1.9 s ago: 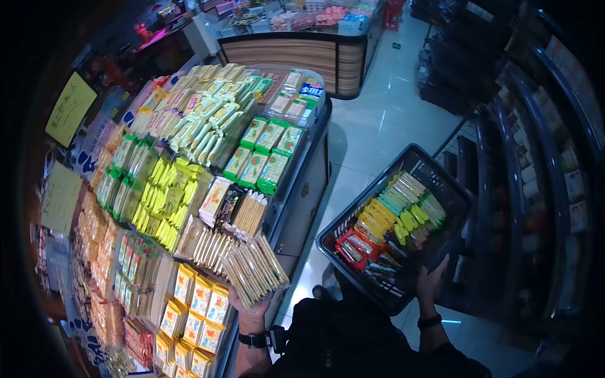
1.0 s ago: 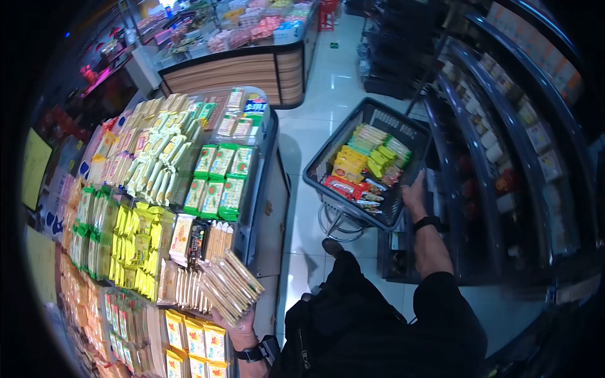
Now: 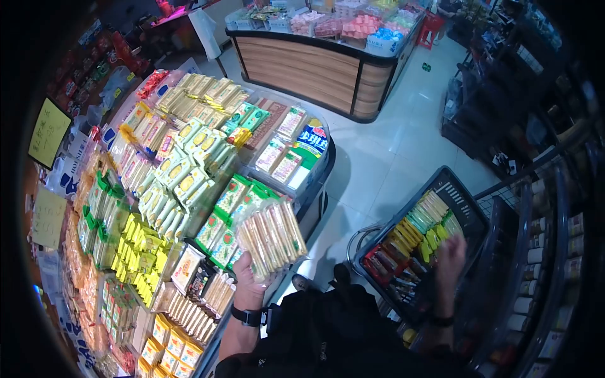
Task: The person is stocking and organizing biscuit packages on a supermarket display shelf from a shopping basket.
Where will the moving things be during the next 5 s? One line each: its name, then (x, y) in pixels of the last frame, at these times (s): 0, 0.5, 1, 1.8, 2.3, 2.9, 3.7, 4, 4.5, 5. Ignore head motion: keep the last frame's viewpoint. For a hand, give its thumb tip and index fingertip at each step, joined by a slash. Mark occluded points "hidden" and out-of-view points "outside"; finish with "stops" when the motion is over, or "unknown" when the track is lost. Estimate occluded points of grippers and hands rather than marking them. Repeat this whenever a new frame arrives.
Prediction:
stack of clear-wrapped biscuit packs: (283, 232) (238, 232) (239, 203) (280, 158) (295, 157) (282, 159) (288, 148) stops
stack of clear-wrapped biscuit packs: (259, 245) (219, 247) (219, 222) (236, 207) (232, 219) (228, 224) (265, 167) (294, 154) (321, 123) (315, 132)
left hand: (241, 253)/(263, 228) (210, 255)/(229, 231) (214, 226)/(227, 208) (224, 213)/(241, 195) (224, 226)/(236, 207) (218, 229)/(229, 212) (264, 162)/(265, 158) (291, 152)/(287, 146) (292, 175)/(292, 150) (284, 168)/(284, 145)
right hand: (442, 244)/(453, 231) (242, 240)/(240, 214) (246, 205)/(249, 185) (285, 165)/(285, 147) (300, 159)/(290, 153) (288, 150)/(284, 138) (273, 177)/(287, 161) (305, 158)/(314, 147) (328, 119)/(327, 100) (316, 126)/(307, 121)

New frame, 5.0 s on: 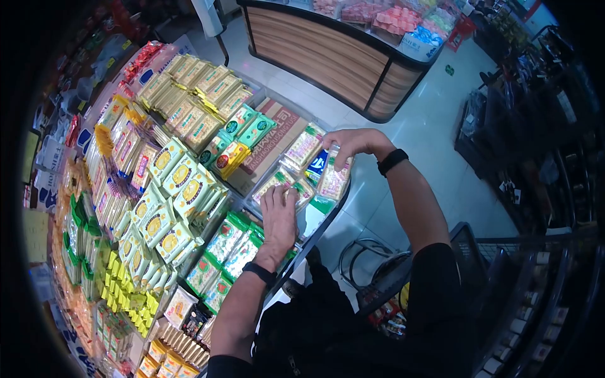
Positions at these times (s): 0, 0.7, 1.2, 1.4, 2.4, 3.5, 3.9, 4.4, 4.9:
stack of clear-wrapped biscuit packs: (336, 174) (324, 163) stops
left hand: (291, 215)/(293, 189) (288, 217)/(292, 190) (289, 220)/(290, 192) (289, 220)/(290, 192) (289, 219)/(288, 193) (306, 183)/(300, 152) (305, 178)/(299, 151) (304, 185)/(291, 150) (348, 327)/(366, 294)
right hand: (338, 170)/(326, 152) (326, 157)/(329, 135) (328, 155)/(332, 142) (328, 153)/(331, 138) (330, 160)/(335, 142) (334, 172)/(345, 154) (338, 172)/(347, 153) (377, 183)/(394, 165) (470, 293)/(485, 288)

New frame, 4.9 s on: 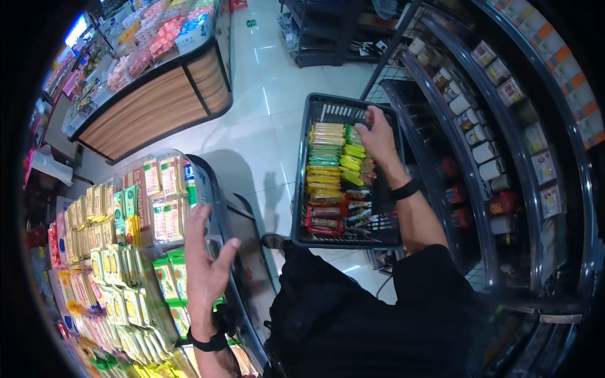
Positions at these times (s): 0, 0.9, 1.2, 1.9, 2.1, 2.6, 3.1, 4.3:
left hand: (231, 246)/(206, 208) (317, 250)/(301, 222) (320, 249)/(303, 227) (313, 246)/(297, 226) (314, 245)/(298, 225) (320, 241)/(304, 220) (322, 238)/(306, 219) (343, 223)/(328, 205)
right hand: (355, 125)/(366, 109) (347, 185)/(348, 147) (346, 181)/(351, 146) (347, 182)/(347, 147) (346, 182)/(347, 146) (349, 183)/(347, 150) (348, 181)/(347, 150) (348, 186)/(351, 148)

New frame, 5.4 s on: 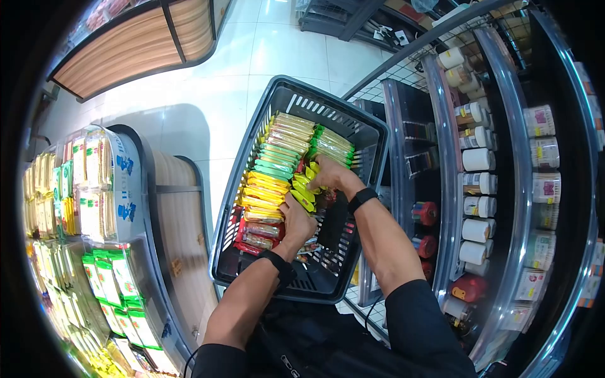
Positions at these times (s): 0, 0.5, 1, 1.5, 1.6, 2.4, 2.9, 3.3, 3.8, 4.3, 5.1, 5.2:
bunch of yellow-green snack packets: (303, 194) (309, 196) (310, 197) (314, 199) (314, 197) (301, 189) (277, 209) (236, 266) (155, 373) outside outside outside
bunch of yellow-green snack packets: (308, 175) (309, 175) (312, 175) (313, 176) (314, 174) (317, 167) (297, 182) (242, 211) (136, 346) outside outside outside
left hand: (311, 216)/(290, 192) (313, 203)/(297, 190) (311, 200)/(302, 184) (318, 208)/(308, 188) (316, 208)/(308, 185) (299, 192)/(286, 171) (277, 209)/(288, 180) (226, 261)/(220, 201) (150, 377)/(124, 346) outside outside outside
right hand: (308, 188)/(312, 163) (310, 189)/(313, 163) (314, 193)/(310, 171) (317, 194)/(314, 165) (316, 192)/(313, 165) (316, 181)/(314, 159) (304, 197)/(297, 175) (265, 231)/(251, 181) (148, 359)/(122, 327) outside outside/(108, 374) outside

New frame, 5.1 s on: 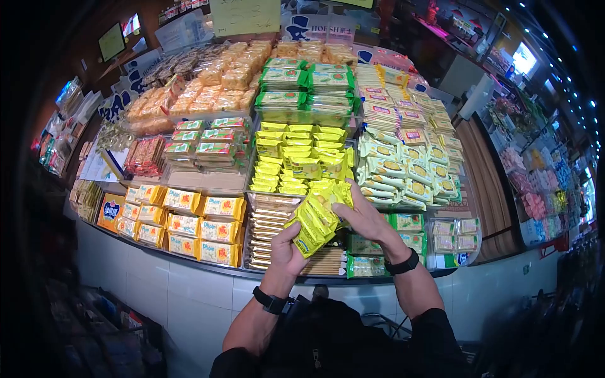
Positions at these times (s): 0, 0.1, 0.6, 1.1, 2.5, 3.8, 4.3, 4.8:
bunch of yellow-green snack packets: (311, 227) (298, 225) (238, 217) (238, 213) (246, 224) (221, 213) (226, 207) (245, 214)
bunch of yellow-green snack packets: (338, 198) (329, 190) (266, 154) (268, 152) (271, 155) (262, 149) (278, 177) (278, 193)
left hand: (297, 222)/(310, 205) (281, 217)/(298, 202) (225, 215)/(237, 197) (228, 217)/(238, 191) (240, 226)/(245, 203) (203, 219)/(224, 194) (207, 208)/(226, 185) (231, 210)/(246, 187)
right hand: (336, 207)/(343, 180) (330, 196)/(335, 171) (260, 171)/(265, 140) (269, 174)/(259, 145) (270, 169)/(268, 148) (259, 162)/(268, 134) (278, 178)/(280, 165) (272, 191)/(285, 178)

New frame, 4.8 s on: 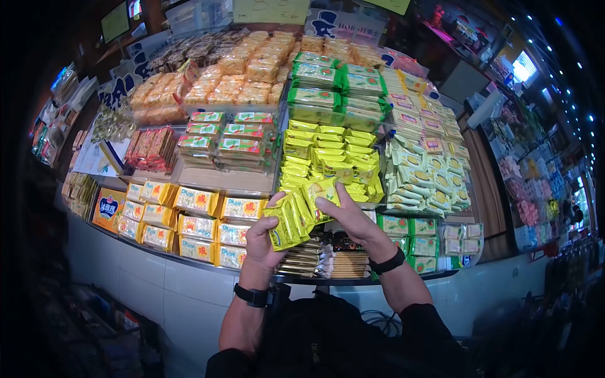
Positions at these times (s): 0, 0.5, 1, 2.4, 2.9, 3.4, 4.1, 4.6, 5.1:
bunch of yellow-green snack packets: (287, 222) (288, 224) (289, 226) (287, 233) (285, 234) (276, 229) (263, 233) (268, 233) (271, 225)
bunch of yellow-green snack packets: (320, 199) (319, 207) (321, 212) (326, 216) (324, 219) (315, 172) (301, 158) stops
left hand: (274, 219)/(287, 192) (272, 222)/(287, 195) (269, 222)/(289, 202) (265, 234)/(283, 204) (266, 235)/(283, 205) (260, 227)/(270, 202) (249, 232)/(257, 207) (255, 232)/(260, 207) (259, 230)/(260, 199)
right hand: (319, 200)/(323, 183) (323, 203)/(317, 188) (323, 213)/(318, 189) (344, 208)/(325, 199) (339, 214)/(322, 201) (314, 183)/(324, 157) (301, 175)/(298, 143) (305, 173)/(302, 148) (300, 173)/(300, 147)

